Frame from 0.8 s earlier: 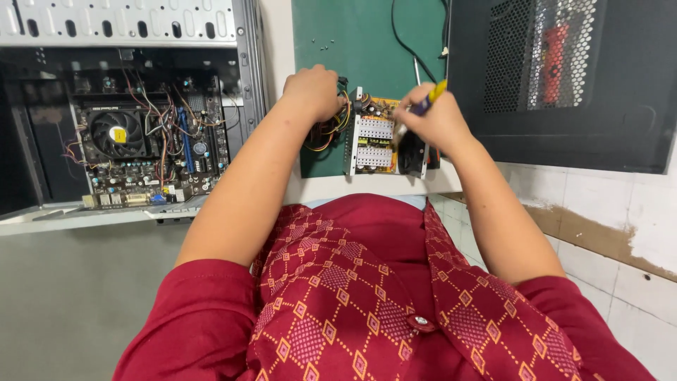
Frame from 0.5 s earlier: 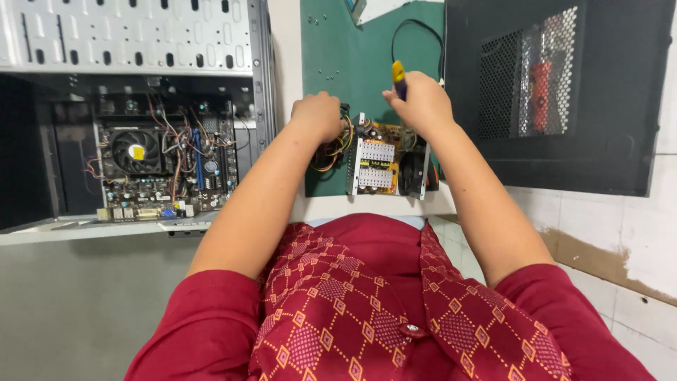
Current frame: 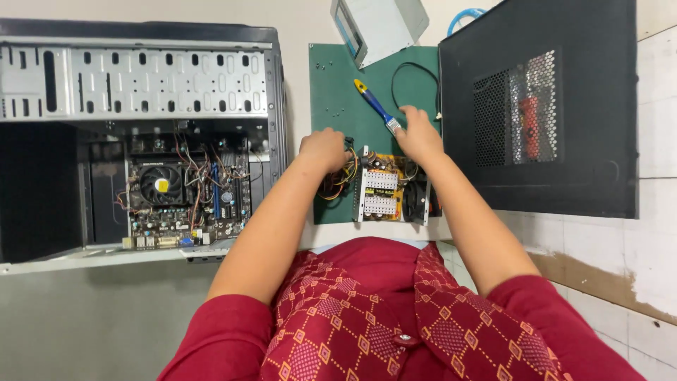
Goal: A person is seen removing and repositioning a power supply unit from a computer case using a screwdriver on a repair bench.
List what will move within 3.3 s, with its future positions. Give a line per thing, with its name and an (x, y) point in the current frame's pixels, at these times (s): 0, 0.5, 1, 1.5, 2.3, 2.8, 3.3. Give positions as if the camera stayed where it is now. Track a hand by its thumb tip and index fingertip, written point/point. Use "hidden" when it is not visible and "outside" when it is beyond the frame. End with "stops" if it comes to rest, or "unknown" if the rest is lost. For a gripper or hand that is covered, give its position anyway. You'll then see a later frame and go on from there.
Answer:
gray power supply unit with cables: (389, 190) (395, 184) (388, 183) (396, 180) stops
orange and black screwdriver: (434, 198) (434, 198) (433, 185) (502, 163) (551, 188) (546, 182) (544, 181)
left hand: (350, 154)/(337, 144) (445, 202)/(419, 192) (431, 200)/(421, 183) (390, 187)/(393, 169) (406, 185)/(389, 167) stops
right hand: (397, 131)/(403, 113) (446, 186)/(448, 177) (426, 205)/(437, 197) (493, 167)/(507, 157) (562, 181)/(558, 176) (563, 171)/(561, 169) (565, 171)/(569, 172)

